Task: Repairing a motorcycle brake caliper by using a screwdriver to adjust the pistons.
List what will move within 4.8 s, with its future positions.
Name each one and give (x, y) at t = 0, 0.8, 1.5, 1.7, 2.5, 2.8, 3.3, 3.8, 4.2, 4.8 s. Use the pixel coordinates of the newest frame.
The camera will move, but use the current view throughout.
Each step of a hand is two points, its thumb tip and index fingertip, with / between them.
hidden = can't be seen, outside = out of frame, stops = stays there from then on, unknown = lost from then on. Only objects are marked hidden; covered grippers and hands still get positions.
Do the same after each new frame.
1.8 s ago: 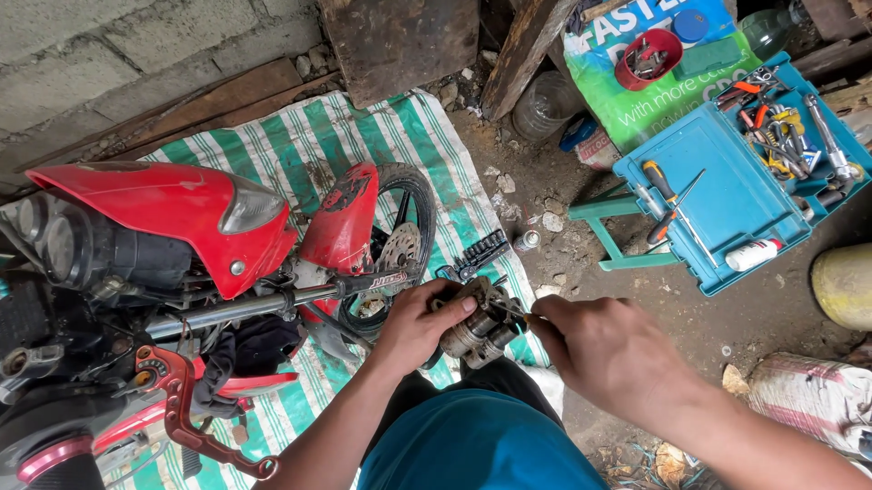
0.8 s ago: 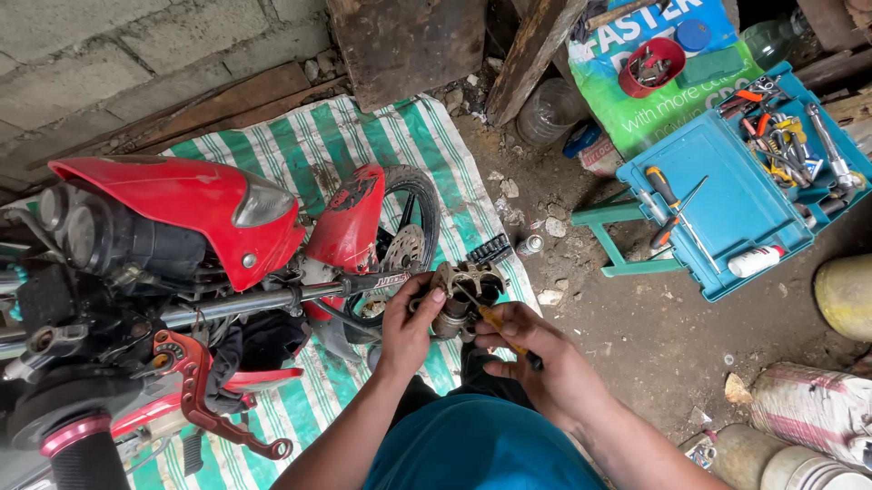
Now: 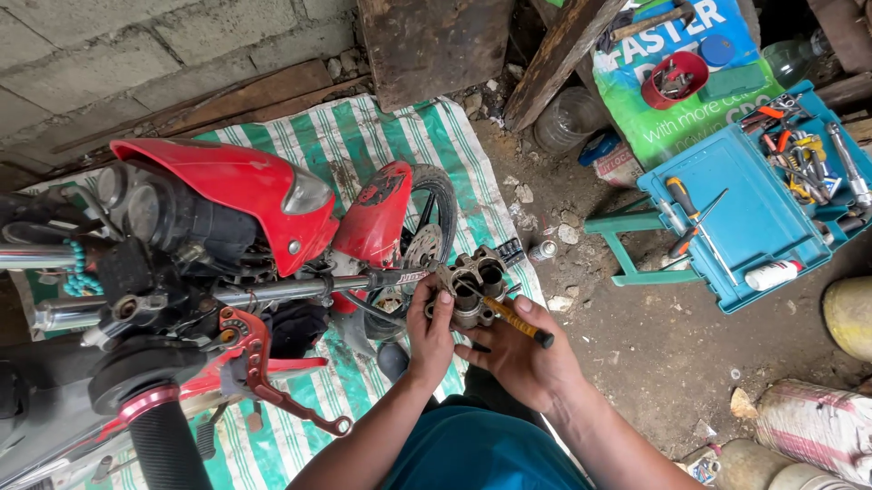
metal twin-piston brake caliper: (471, 287) (473, 309) (481, 318) (478, 321) (477, 335) (480, 332) (480, 330) (492, 327) (491, 319) (488, 320)
yellow-handled screwdriver: (511, 317) (514, 364) (514, 369) (504, 357) (506, 383) (511, 406) (480, 413) (504, 400) (510, 367) (486, 402)
left hand: (449, 300)/(452, 278) (488, 353)/(458, 296) (484, 353)/(449, 302) (481, 356)/(449, 302) (475, 368)/(449, 309) (484, 369)/(456, 313) (483, 366)/(459, 325) (481, 337)/(474, 325) (492, 331)/(472, 315) (468, 336)/(472, 311)
right hand: (522, 305)/(494, 306) (505, 350)/(483, 306) (521, 375)/(507, 342) (524, 381)/(510, 372) (528, 416)/(518, 388) (520, 442)/(513, 396) (477, 461)/(477, 401) (512, 444)/(499, 391) (517, 401)/(515, 363) (515, 449)/(491, 396)

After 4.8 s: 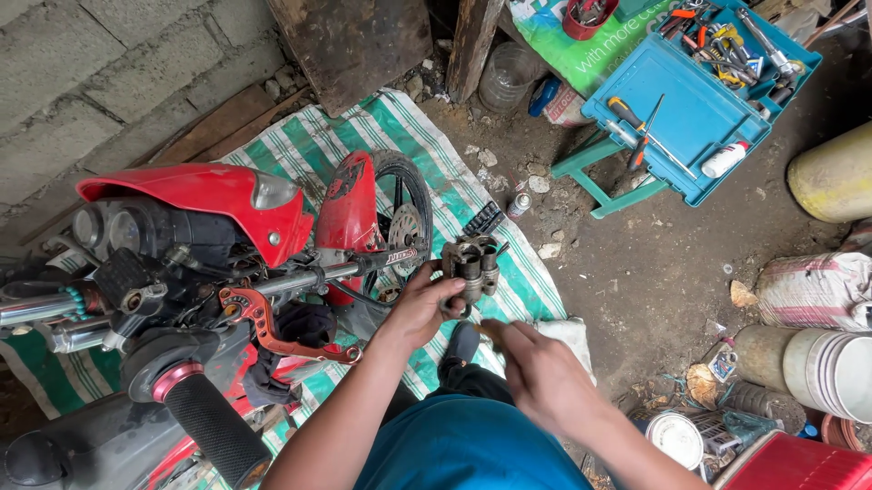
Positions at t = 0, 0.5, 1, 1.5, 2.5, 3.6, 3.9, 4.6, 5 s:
metal twin-piston brake caliper: (471, 268) (450, 273) (444, 278) (445, 280) (406, 277) (408, 295) (411, 293) (397, 281) (393, 281)
yellow-handled screwdriver: (484, 328) (487, 330) (479, 320) (479, 322) (419, 323) (428, 339) (432, 336) (411, 323) (409, 344)
left hand: (457, 286)/(455, 265) (431, 297)/(432, 278) (427, 300)/(427, 271) (425, 303)/(426, 271) (416, 294)/(409, 280) (421, 327)/(411, 299) (430, 321)/(414, 294) (408, 299)/(399, 282) (400, 304)/(388, 284)
right hand: (519, 358)/(486, 322) (500, 324)/(477, 322) (489, 316)/(469, 316) (486, 317)/(464, 313) (421, 349)/(415, 317) (430, 356)/(414, 342) (431, 353)/(415, 346) (410, 343)/(404, 329) (405, 365)/(400, 358)

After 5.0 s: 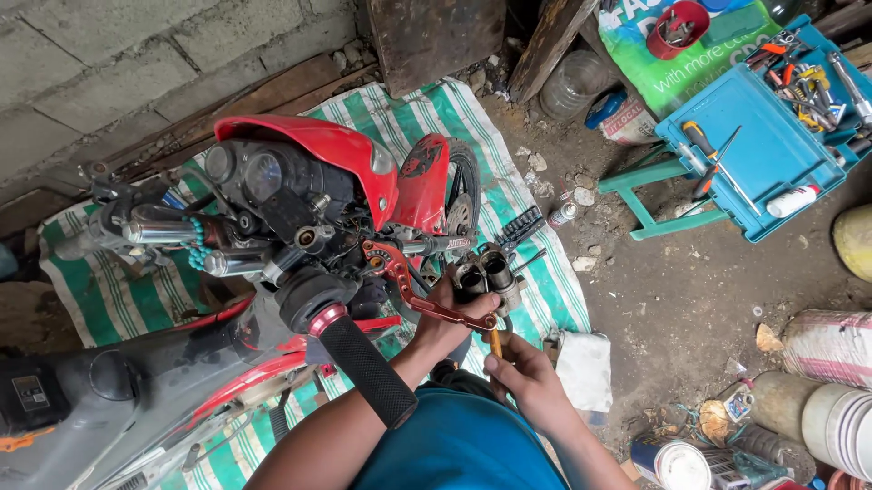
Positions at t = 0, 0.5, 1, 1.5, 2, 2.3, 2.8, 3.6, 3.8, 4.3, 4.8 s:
yellow-handled screwdriver: (495, 340) (491, 316) (489, 321) (491, 338) (492, 337) (491, 317) (491, 319) (491, 340) (492, 325) stops
red brake lever: (414, 301) (414, 301) (401, 296) (375, 314) (383, 312) (406, 299) (406, 299) (376, 306) (402, 291) (409, 293) (408, 296)
left hand: (493, 300)/(476, 279) (495, 294)/(480, 270) (489, 297)/(485, 269) (495, 293)/(486, 268) (495, 292)/(489, 264) (494, 293)/(489, 264) (493, 293)/(490, 263) (496, 296)/(491, 265) (495, 295)/(492, 263) (493, 296)/(494, 270) (493, 298)/(491, 272)
right hand: (491, 360)/(483, 352) (411, 460)/(494, 337) (357, 412)/(407, 304) (358, 400)/(378, 336) (347, 397)/(378, 328) (349, 402)/(402, 326) (348, 397)/(400, 330) (349, 386)/(378, 343) (346, 386)/(392, 322) (350, 393)/(406, 320) (349, 393)/(410, 323)

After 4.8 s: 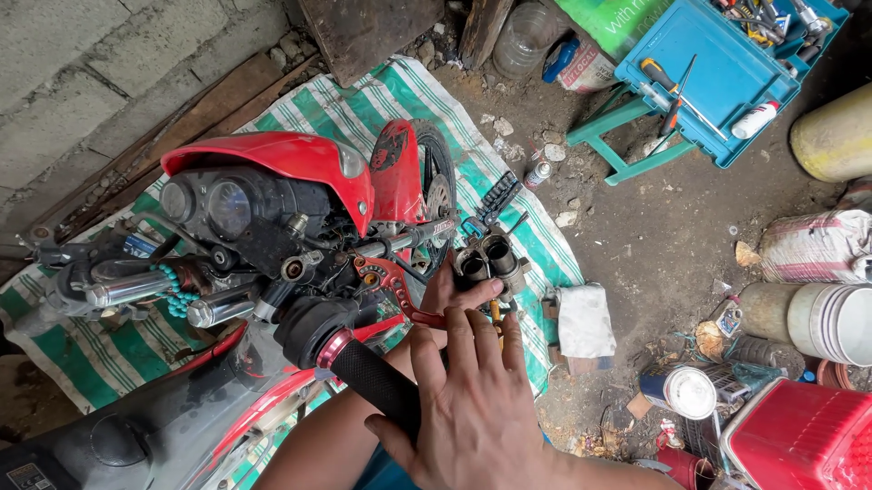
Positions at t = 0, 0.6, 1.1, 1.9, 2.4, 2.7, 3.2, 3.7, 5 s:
metal twin-piston brake caliper: (489, 265) (490, 266) (491, 267) (513, 277) (516, 279) (513, 242) (493, 236) stops
yellow-handled screwdriver: (495, 310) (498, 329) (498, 334) hidden hidden (508, 287) (484, 278) (487, 279) (491, 293)
red brake lever: (411, 312) (393, 323) (388, 326) (399, 308) (403, 302) (412, 296) (397, 304) (407, 305) (378, 320)
left hand: (492, 288)/(485, 261) (494, 289)/(485, 263) (496, 294)/(484, 268) (517, 310)/(491, 265) (521, 310)/(483, 267) (512, 272)/(515, 241) (491, 245)/(490, 247) (492, 249)/(492, 249) (499, 253)/(491, 239)
right hand: (373, 424)/(421, 339) (377, 417)/(403, 357) (376, 412)/(396, 353) (361, 411)/(399, 342) (362, 407)/(409, 322) (361, 413)/(413, 307) (373, 402)/(411, 313) (375, 401)/(424, 330) (372, 398)/(393, 341)

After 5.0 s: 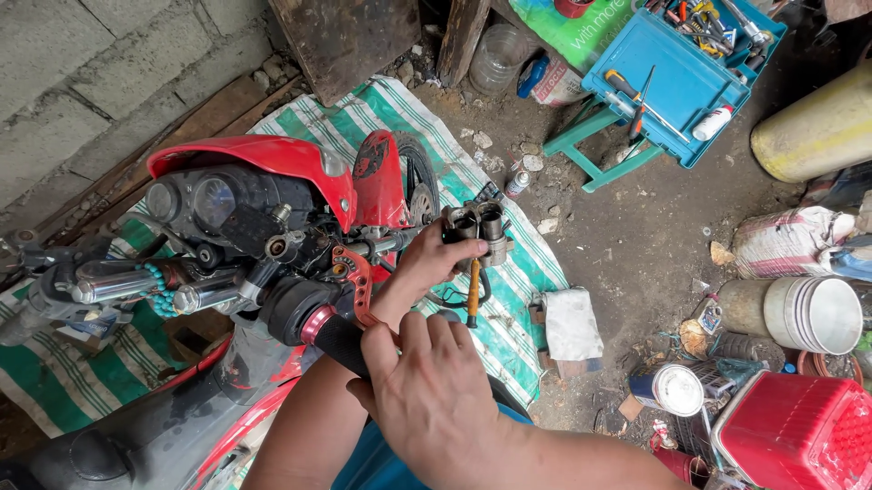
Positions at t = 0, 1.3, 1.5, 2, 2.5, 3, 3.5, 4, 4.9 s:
metal twin-piston brake caliper: (477, 231) (496, 246) (499, 248) (496, 249) (497, 249) (499, 252) (500, 248) (498, 259) (518, 256)
yellow-handled screwdriver: (473, 287) (482, 298) (483, 303) (479, 303) (478, 306) (477, 308) (479, 308) (480, 318) (518, 308)
red brake lever: (362, 309) (386, 290) (359, 311) (371, 299) (376, 285) (370, 295) (359, 305) (425, 300) (425, 300)
left hand: (478, 248)/(470, 236) (495, 275)/(473, 231) (500, 275)/(477, 234) (495, 275)/(472, 234) (495, 279)/(471, 238) (497, 280)/(473, 238) (498, 280)/(474, 237) (500, 288)/(478, 246) (515, 292)/(496, 245)
right hand: (360, 384)/(378, 327) (360, 387)/(392, 321) (363, 374)/(377, 342) (349, 402)/(393, 298) (354, 397)/(389, 294) (354, 391)/(380, 304) (355, 387)/(375, 318) (489, 354)/(509, 333) (511, 332)/(504, 330)

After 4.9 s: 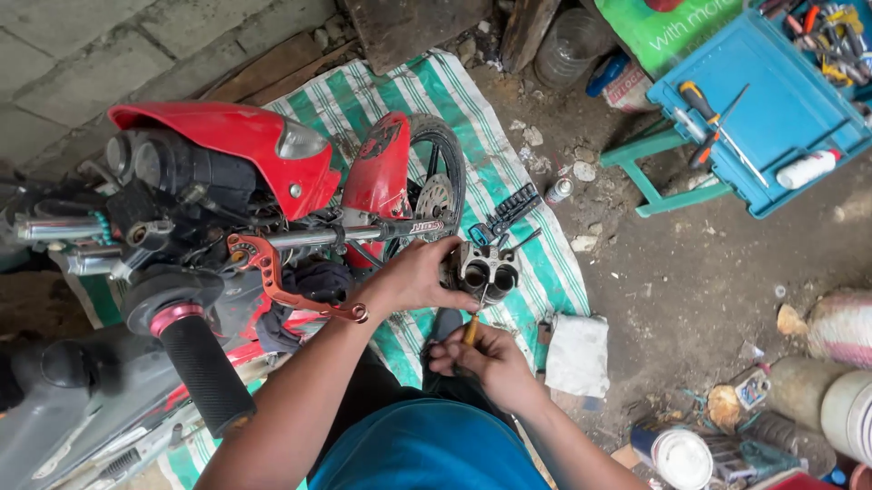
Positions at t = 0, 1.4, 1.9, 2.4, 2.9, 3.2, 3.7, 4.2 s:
metal twin-piston brake caliper: (485, 271) (496, 240) (500, 273) (484, 291) (474, 338) (485, 343) (483, 335) (482, 329)
yellow-handled screwdriver: (473, 327) (538, 268) (571, 187) (504, 242) (505, 300) (513, 304) stops
left hand: (468, 310)/(466, 252) (513, 249)/(473, 249) (501, 294)/(480, 271) (431, 245)/(424, 252) (488, 381)/(439, 336) (487, 383)/(446, 335) (480, 374)/(449, 328) (473, 368)/(448, 318)
right hand: (458, 350)/(450, 347) (555, 288)/(554, 289) (575, 229)/(560, 231) (508, 285)/(494, 266) (506, 350)/(484, 319) (516, 360)/(490, 324) (513, 349)/(513, 331) (507, 347)/(490, 317)

